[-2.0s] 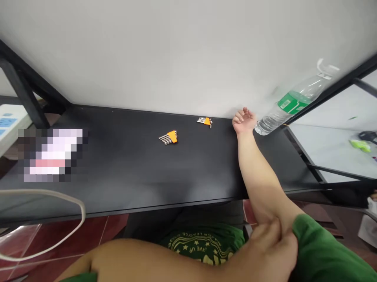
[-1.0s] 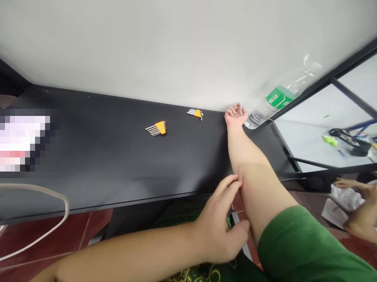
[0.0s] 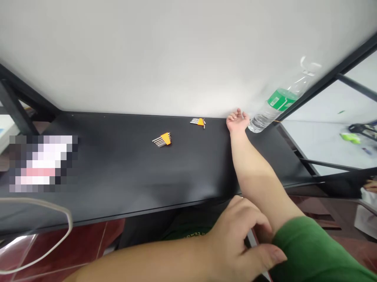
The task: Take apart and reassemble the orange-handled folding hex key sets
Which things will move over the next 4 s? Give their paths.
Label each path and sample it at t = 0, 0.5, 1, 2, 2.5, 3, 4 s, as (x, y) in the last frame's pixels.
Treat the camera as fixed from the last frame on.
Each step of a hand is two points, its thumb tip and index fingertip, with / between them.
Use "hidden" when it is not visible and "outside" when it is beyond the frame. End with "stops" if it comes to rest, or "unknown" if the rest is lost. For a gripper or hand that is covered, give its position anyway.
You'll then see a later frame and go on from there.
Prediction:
orange hex key holder: (201, 122) (201, 122) (201, 122) (201, 122) (201, 122) (201, 122) (183, 134)
hex key set in orange holder: (164, 139) (164, 139) (164, 139) (164, 139) (164, 139) (164, 139) (155, 128)
left hand: (295, 267)/(272, 236) (242, 194)/(240, 197) (251, 217)/(248, 207) unknown
right hand: (243, 110)/(240, 110) (239, 113)/(238, 114) (233, 112)/(233, 112) (223, 114)/(225, 114) (224, 115)/(226, 115) unknown

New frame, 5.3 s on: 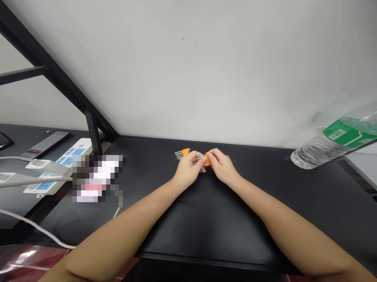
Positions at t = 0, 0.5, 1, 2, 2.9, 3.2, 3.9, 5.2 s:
orange hex key holder: (207, 159) (206, 160) (204, 160) (207, 162) (201, 164) (198, 165) (197, 167) (202, 163)
largest silver hex key: hidden hidden hidden hidden hidden hidden (221, 170) (210, 167)
left hand: (209, 158)/(204, 160) (214, 169)/(209, 164) (206, 166)/(206, 164) (207, 166)/(205, 170) (203, 168)/(195, 171) (202, 169)/(192, 171) (201, 173)/(198, 164) (205, 168)/(205, 156)
right hand: (209, 154)/(207, 158) (206, 161)/(205, 157) (206, 162)/(205, 157) (206, 162)/(205, 159) (218, 151)/(221, 156) (218, 152)/(222, 149) (232, 169)/(226, 172) (214, 169)/(212, 170)

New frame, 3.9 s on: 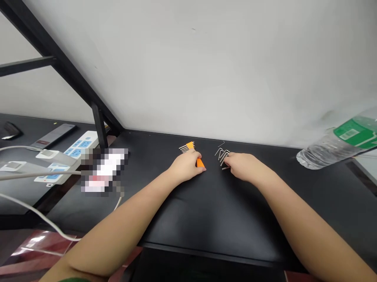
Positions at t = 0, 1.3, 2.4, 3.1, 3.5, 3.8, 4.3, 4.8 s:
orange hex key holder: (200, 163) (207, 159) (203, 154) (204, 157) stops
largest silver hex key: (225, 167) (214, 163) (207, 162) (207, 165) stops
silver hex key: hidden hidden hidden (221, 163) (213, 159) stops
left hand: (205, 169)/(202, 160) (209, 164)/(210, 152) (205, 158)/(207, 144) (206, 162)/(209, 147) stops
right hand: (236, 167)/(230, 169) (218, 165)/(216, 167) (214, 155)/(217, 158) (230, 167)/(229, 167) (222, 162)/(220, 164) (221, 161)/(218, 165) (220, 161)/(217, 166) (219, 165)/(212, 161)

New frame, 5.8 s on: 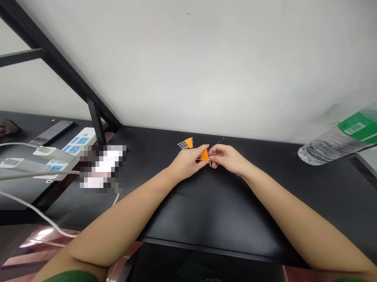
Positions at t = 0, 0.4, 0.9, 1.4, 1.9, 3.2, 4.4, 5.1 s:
silver hex key: hidden hidden (222, 153) (220, 154) (216, 154) (216, 153) (212, 155) (212, 155)
right hand: (210, 159)/(210, 157) (208, 157)/(210, 155) (225, 152)/(222, 152) (228, 153)/(225, 154) (226, 161)/(224, 161) (222, 154)/(218, 156) (221, 155)/(218, 159) (220, 153)/(215, 158)

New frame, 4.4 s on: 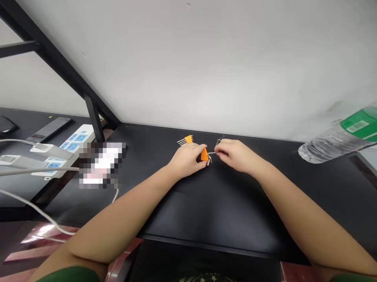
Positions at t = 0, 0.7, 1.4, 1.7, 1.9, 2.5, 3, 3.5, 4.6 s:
silver hex key: hidden hidden hidden (218, 146) (218, 146) (217, 155) (211, 153) (210, 154) hidden
thin silver hex key: hidden hidden hidden (217, 143) (217, 143) (217, 143) hidden hidden (218, 155)
right hand: (221, 152)/(218, 157) (220, 151)/(215, 156) (214, 153)/(209, 157) (225, 146)/(219, 146) (226, 147)/(220, 145) (222, 158)/(222, 159) (218, 154)/(215, 159) (215, 159)/(212, 153) (224, 158)/(225, 159)

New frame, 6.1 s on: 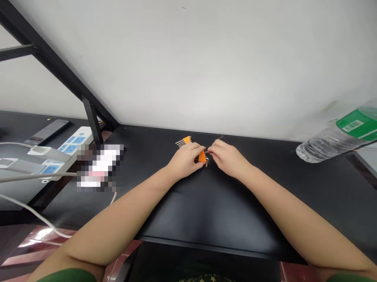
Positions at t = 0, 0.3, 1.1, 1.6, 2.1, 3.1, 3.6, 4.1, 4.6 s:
smallest silver hex key: (220, 137) (220, 138) (219, 139) (216, 152) (209, 151) stops
right hand: (214, 153)/(209, 155) (210, 153)/(211, 153) (224, 143)/(221, 139) (223, 157)/(223, 158) (217, 151)/(212, 155) (217, 152)/(212, 155) (218, 153)/(213, 158) (210, 152)/(212, 152) (209, 150)/(210, 153)

